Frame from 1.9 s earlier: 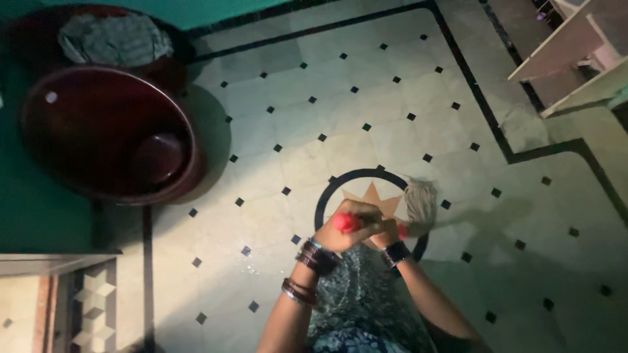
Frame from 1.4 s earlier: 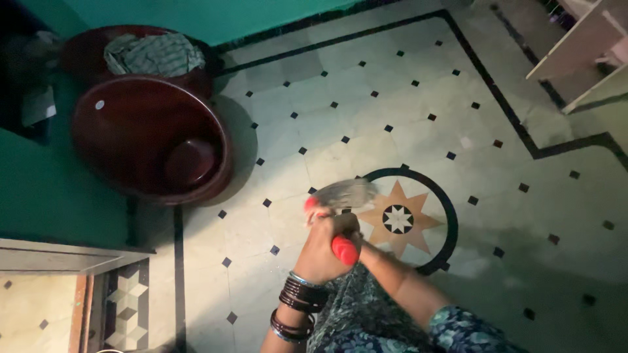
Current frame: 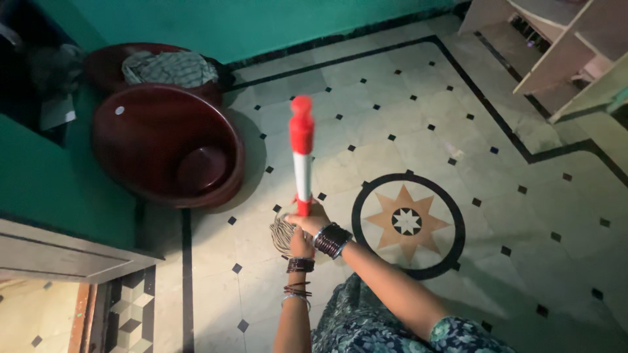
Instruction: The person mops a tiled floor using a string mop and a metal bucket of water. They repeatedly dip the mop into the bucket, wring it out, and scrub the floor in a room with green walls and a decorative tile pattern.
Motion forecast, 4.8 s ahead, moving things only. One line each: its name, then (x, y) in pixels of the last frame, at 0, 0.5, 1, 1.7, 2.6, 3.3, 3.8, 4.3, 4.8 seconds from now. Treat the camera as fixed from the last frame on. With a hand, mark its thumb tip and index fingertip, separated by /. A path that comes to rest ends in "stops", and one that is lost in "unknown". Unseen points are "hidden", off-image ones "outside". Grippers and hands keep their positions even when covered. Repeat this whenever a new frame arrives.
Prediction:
red and white string mop: (303, 204) (285, 177) (239, 154) (90, 246) outside outside outside outside outside
left hand: (312, 227)/(305, 215) (300, 187)/(286, 183) (250, 156)/(237, 156) (176, 259)/(153, 254) outside outside outside outside outside
right hand: (289, 219)/(294, 203) (313, 210)/(307, 193) (265, 209)/(269, 203) (111, 269)/(118, 252) outside outside outside outside outside

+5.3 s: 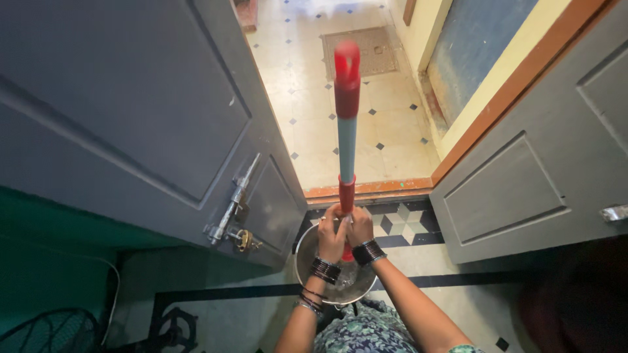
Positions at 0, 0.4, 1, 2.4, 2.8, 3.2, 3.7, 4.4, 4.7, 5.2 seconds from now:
red and white string mop: (346, 201) (349, 214) (346, 220) (334, 181) (352, 172) (350, 172) (357, 172) (365, 175) (380, 188) (389, 183)
left hand: (347, 219)/(341, 205) (358, 223)/(350, 210) (354, 226)/(349, 209) (347, 221)/(338, 214) (365, 190)/(351, 191) (368, 200)/(355, 180) (357, 242)/(343, 213) (361, 236)/(348, 219) (373, 245)/(358, 227) (381, 240)/(368, 221)
right hand: (342, 216)/(342, 213) (346, 225)/(350, 227) (342, 229)/(344, 226) (326, 189)/(327, 170) (342, 252)/(343, 227) (335, 237)/(344, 220) (334, 227)/(344, 213) (343, 237)/(355, 211) (355, 245)/(367, 220) (363, 237)/(374, 217)

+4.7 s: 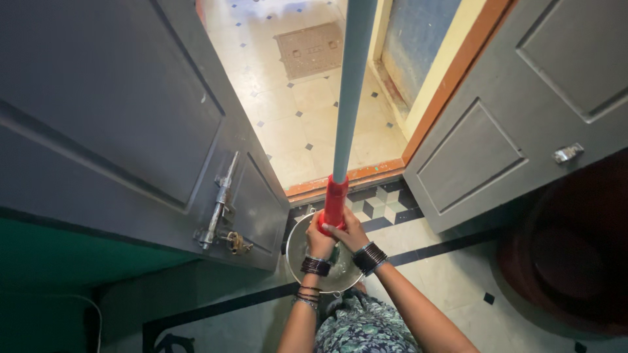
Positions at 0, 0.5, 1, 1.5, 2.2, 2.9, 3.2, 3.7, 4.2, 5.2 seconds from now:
red and white string mop: (341, 169) (348, 162) (340, 151) (374, 178) (593, 305) outside outside outside outside outside
left hand: (343, 224)/(327, 209) (349, 218)/(335, 202) (351, 206)/(333, 188) (367, 225)/(352, 204) (492, 318)/(501, 288) outside unknown
right hand: (325, 227)/(333, 201) (331, 218)/(339, 197) (330, 207)/(338, 188) (348, 227)/(362, 202) (481, 312)/(494, 292) outside outside outside outside outside

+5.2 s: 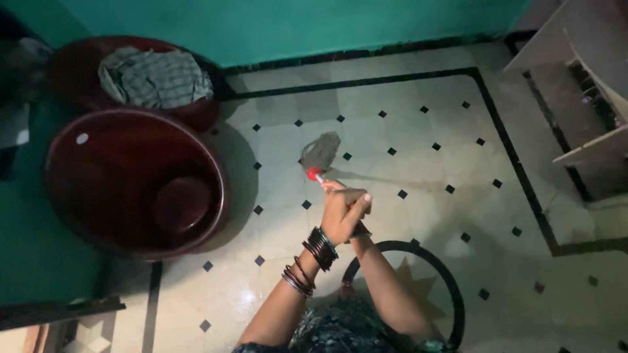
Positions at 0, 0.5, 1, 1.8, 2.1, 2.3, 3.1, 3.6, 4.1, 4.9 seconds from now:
red and white string mop: (332, 191) (348, 133) (329, 73) (333, 15) (336, 12) outside (316, 23) (319, 32) (354, 26) (390, 1)
left hand: (369, 202)/(363, 211) (377, 134)/(376, 139) (356, 69)/(355, 70) outside outside outside (340, 14)/(338, 17) outside outside outside
right hand: (337, 188)/(323, 182) (350, 145)/(337, 143) (339, 90)/(332, 91) (334, 40)/(331, 42) (339, 34)/(334, 35) (343, 19)/(334, 20) (308, 33)/(304, 44) (312, 71)/(305, 64) (344, 54)/(338, 52) (374, 42)/(375, 39)

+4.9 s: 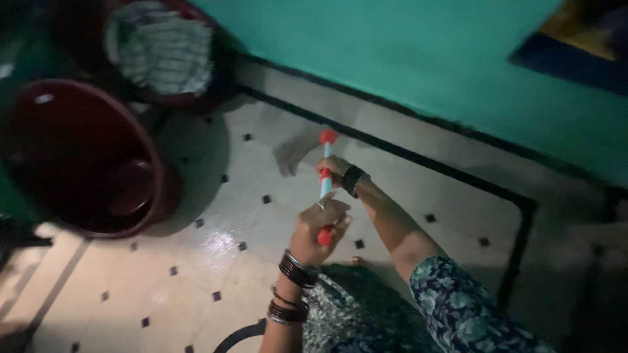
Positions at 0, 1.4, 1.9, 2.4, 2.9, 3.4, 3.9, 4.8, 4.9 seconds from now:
red and white string mop: (327, 173) (508, 189) (492, 156) (594, 140) outside outside outside outside outside
left hand: (346, 217)/(346, 211) (551, 205)/(537, 204) (559, 181)/(539, 182) outside outside outside outside outside outside
right hand: (321, 179)/(326, 177) (499, 189)/(495, 177) (476, 168)/(471, 150) outside outside (626, 182)/(626, 184) (593, 164)/(594, 156) outside outside

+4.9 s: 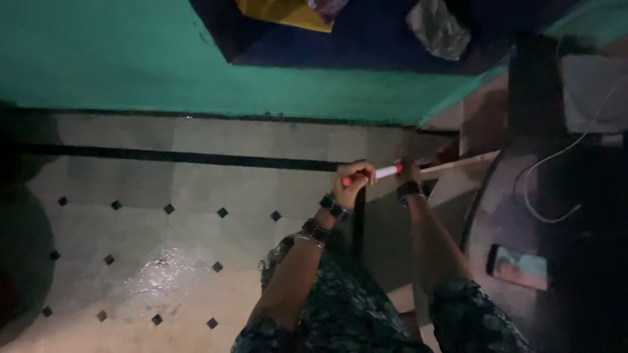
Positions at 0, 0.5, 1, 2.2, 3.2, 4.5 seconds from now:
red and white string mop: (396, 170) (296, 165) (322, 160) (363, 157) (52, 298) (294, 340)
left hand: (367, 176)/(371, 173) (226, 150)/(234, 160) (265, 150)/(273, 149) (322, 151)/(322, 158) (69, 321)/(64, 317) outside
right hand: (392, 160)/(394, 159) (299, 163)/(297, 154) (322, 156)/(328, 148) (361, 156)/(357, 147) (94, 289)/(85, 284) (300, 304)/(311, 301)

